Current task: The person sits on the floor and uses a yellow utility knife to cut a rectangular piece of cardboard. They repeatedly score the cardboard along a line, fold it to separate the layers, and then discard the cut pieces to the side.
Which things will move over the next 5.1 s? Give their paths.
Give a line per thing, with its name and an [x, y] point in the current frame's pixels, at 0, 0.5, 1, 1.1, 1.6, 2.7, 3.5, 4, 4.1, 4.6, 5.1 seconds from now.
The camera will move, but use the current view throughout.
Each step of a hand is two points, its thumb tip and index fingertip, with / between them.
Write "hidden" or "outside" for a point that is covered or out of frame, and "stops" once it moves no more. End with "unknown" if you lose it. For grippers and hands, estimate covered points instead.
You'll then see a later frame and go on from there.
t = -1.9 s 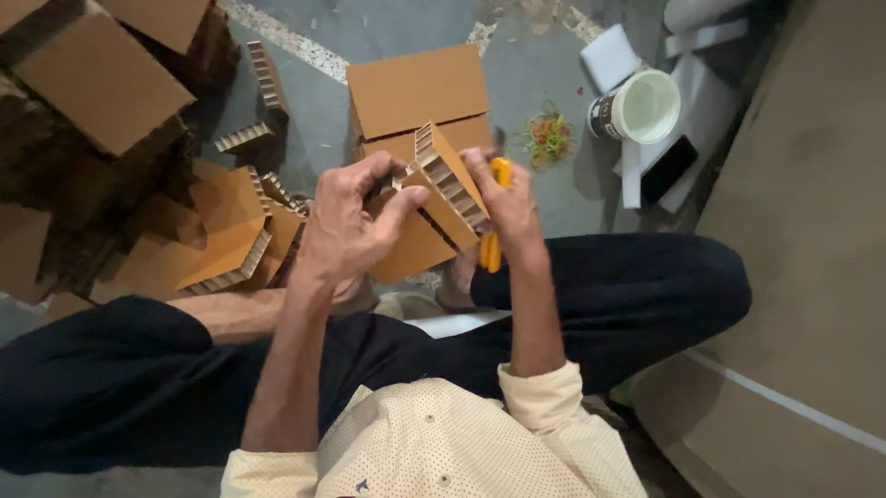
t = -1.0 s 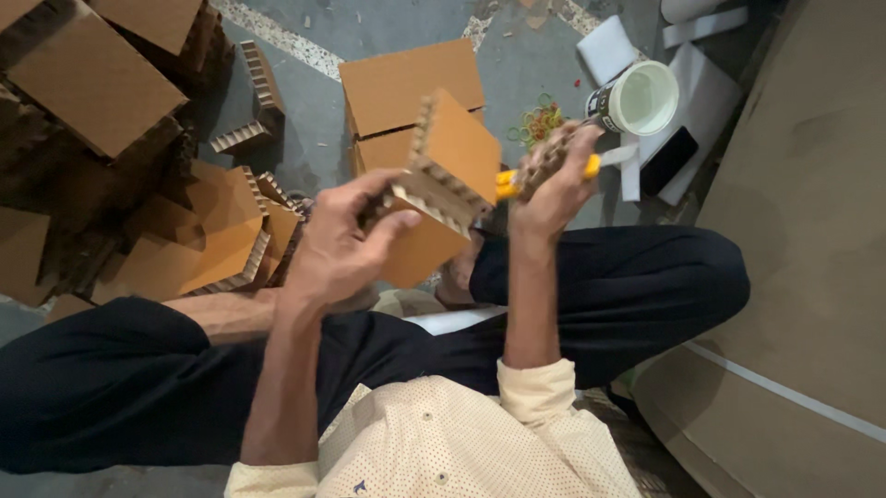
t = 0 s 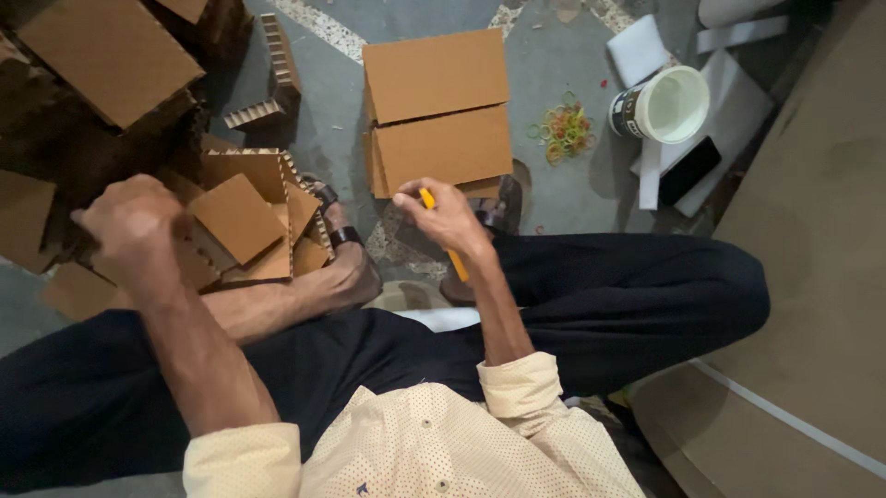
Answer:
yellow utility knife: [442, 228] [477, 203] [511, 171] [510, 170] [520, 222] [496, 203] [486, 216] [486, 211] [486, 211] [498, 227] [451, 122]
honeycomb cardboard piece: [443, 149] [443, 149] [443, 149] [427, 145] [435, 164] [425, 167] [435, 163] [436, 162] [435, 161] [427, 158] [425, 159]
honeycomb cardboard piece: [435, 75] [435, 75] [435, 75] [435, 75] [435, 75] [435, 75] [430, 93] [433, 89] [432, 87] [426, 85] [425, 82]
left hand: [177, 213]/[167, 212] [186, 219]/[175, 221] [306, 162]/[261, 124] [363, 167]/[313, 138] [355, 193]/[352, 176] [342, 164]/[348, 146] [426, 100]/[443, 56] [428, 122]/[422, 86] [429, 161]/[426, 95] [421, 210]/[421, 103] [424, 205]/[426, 100]
right hand: [396, 197]/[401, 191] [445, 185]/[456, 169] [493, 151]/[509, 138] [486, 154]/[509, 142] [513, 173]/[503, 171] [446, 212]/[510, 152] [435, 205]/[505, 150] [434, 202]/[505, 148] [435, 199]/[505, 146] [484, 213]/[509, 165] [451, 97]/[460, 68]

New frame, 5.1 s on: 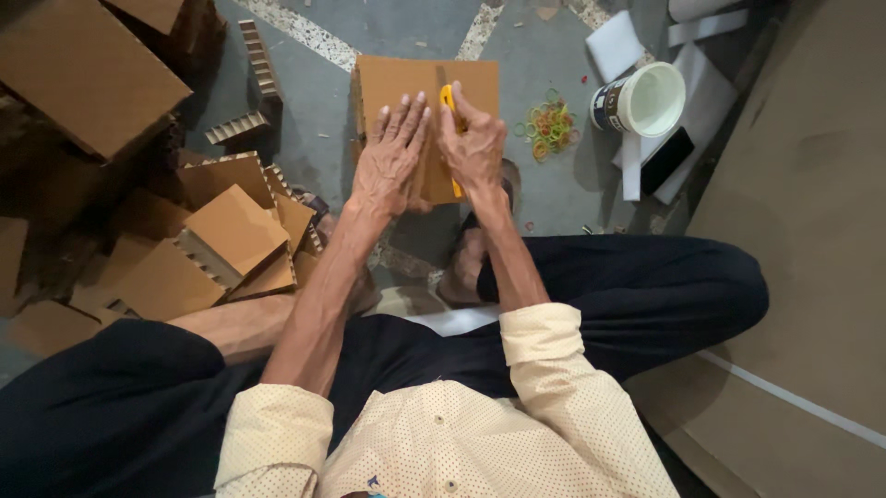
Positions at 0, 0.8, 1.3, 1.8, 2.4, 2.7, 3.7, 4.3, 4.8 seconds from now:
yellow utility knife: [450, 131] [447, 170] [449, 240] [482, 205] [464, 146] [456, 129] [455, 124] [452, 113] [451, 116]
left hand: [424, 214]/[423, 110] [412, 201]/[423, 107] [426, 222]/[422, 112] [429, 208]/[425, 118] [429, 196]/[437, 133] [432, 229]/[435, 132] [418, 211]/[430, 124] [415, 199]/[430, 121] [422, 212]/[427, 124]
right hand: [450, 107]/[458, 79] [445, 159]/[446, 142] [442, 242]/[445, 214] [476, 205]/[490, 180] [462, 143]/[474, 111] [454, 118]/[464, 86] [452, 122]/[459, 90] stops

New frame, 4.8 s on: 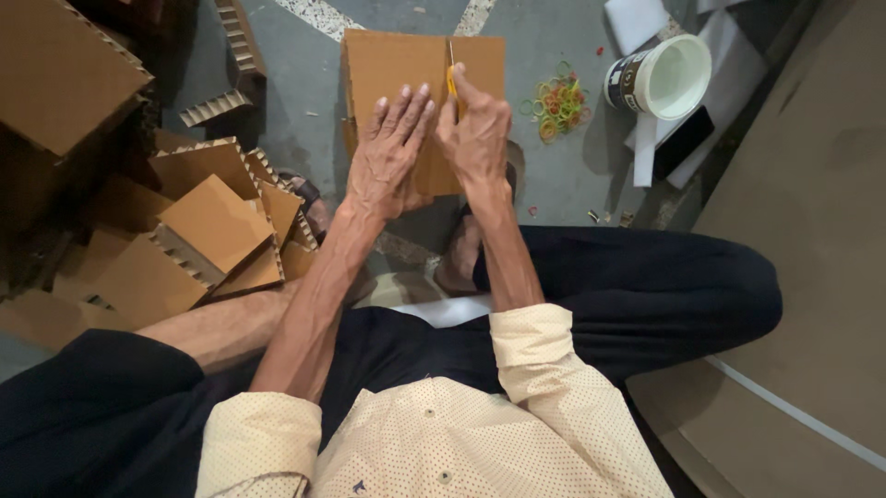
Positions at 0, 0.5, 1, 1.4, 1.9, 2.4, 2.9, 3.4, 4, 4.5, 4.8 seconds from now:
yellow utility knife: [453, 94] [456, 138] [459, 176] [461, 217] [462, 230] [482, 160] [458, 84] [456, 107] [457, 250] [523, 192] [521, 196]
left hand: [421, 197]/[427, 102] [423, 196]/[426, 102] [424, 202]/[427, 99] [423, 202]/[427, 97] [421, 202]/[425, 98] [425, 198]/[425, 96] [424, 194]/[429, 97] [427, 199]/[429, 98] [426, 200]/[427, 96] [435, 189]/[427, 101] [440, 193]/[430, 100]
right hand: [453, 97]/[458, 61] [456, 144]/[461, 111] [458, 183]/[460, 153] [458, 217]/[461, 189] [459, 236]/[462, 208] [481, 162]/[492, 129] [457, 80]/[465, 43] [459, 114]/[461, 87] [457, 237]/[466, 213] [492, 181]/[513, 175] [499, 161]/[512, 165]

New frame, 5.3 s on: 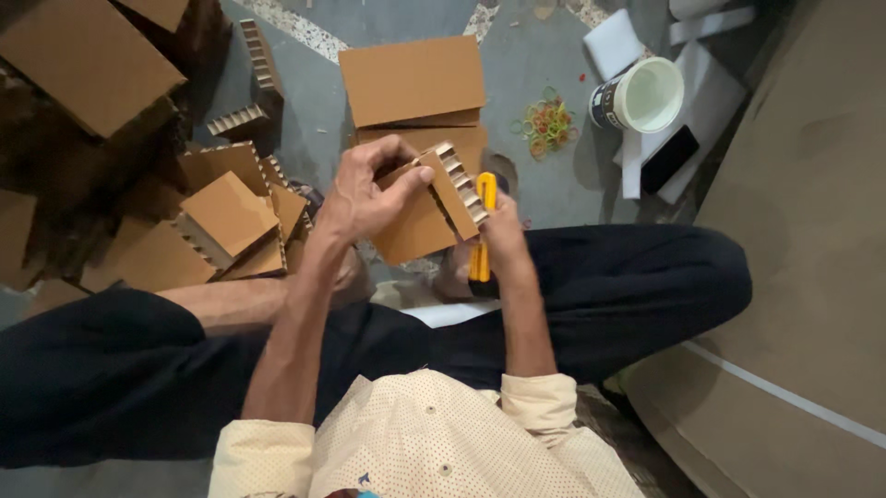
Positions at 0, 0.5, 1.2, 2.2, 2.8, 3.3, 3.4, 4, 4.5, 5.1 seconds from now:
yellow utility knife: [483, 221] [469, 199] [530, 127] [489, 132] [486, 184] [475, 187] [485, 183] [510, 169] [467, 189] [380, 225]
honeycomb cardboard piece: [422, 208] [419, 215] [362, 172] [190, 162] stops
honeycomb cardboard piece: [413, 80] [413, 80] [413, 80] [402, 86] [419, 178] [418, 191] [421, 195] [425, 197] [256, 124] [238, 122]
narrow honeycomb cardboard strip: [454, 191] [437, 183] [499, 123] hidden hidden hidden hidden hidden hidden hidden
narrow honeycomb cardboard strip: hidden hidden hidden hidden [440, 163] [433, 156] [437, 159] [488, 155] [458, 147] [291, 210]
left hand: [428, 172]/[416, 166] [432, 209]/[433, 182] [335, 197]/[327, 138] [341, 142]/[307, 88] [423, 138]/[412, 134] [432, 174]/[414, 167] [428, 194]/[422, 173] [427, 208]/[436, 193] [209, 192]/[222, 109] [171, 184]/[194, 98]
right hand: [482, 178]/[473, 176] [431, 183]/[448, 172] [508, 111]/[515, 97] [460, 97]/[482, 97] [468, 132]/[467, 134] [430, 167]/[444, 136] [431, 171]/[448, 142] [501, 139]/[484, 159] [462, 132]/[453, 145] [349, 231]/[356, 217]

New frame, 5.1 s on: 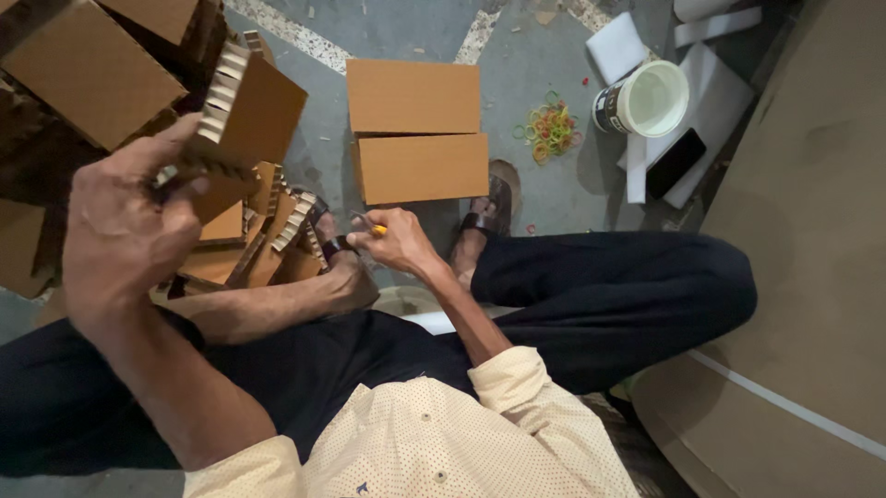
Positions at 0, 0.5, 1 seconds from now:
yellow utility knife: [382, 231] [382, 226] [411, 243]
honeycomb cardboard piece: [238, 131] [168, 217] [165, 224]
narrow honeycomb cardboard strip: [295, 221] [295, 221] [275, 215]
left hand: [171, 195]/[194, 108] [96, 204]/[89, 194] [323, 215]/[296, 202]
right hand: [351, 238]/[358, 223] [359, 235]/[367, 222] [369, 237]/[382, 227]

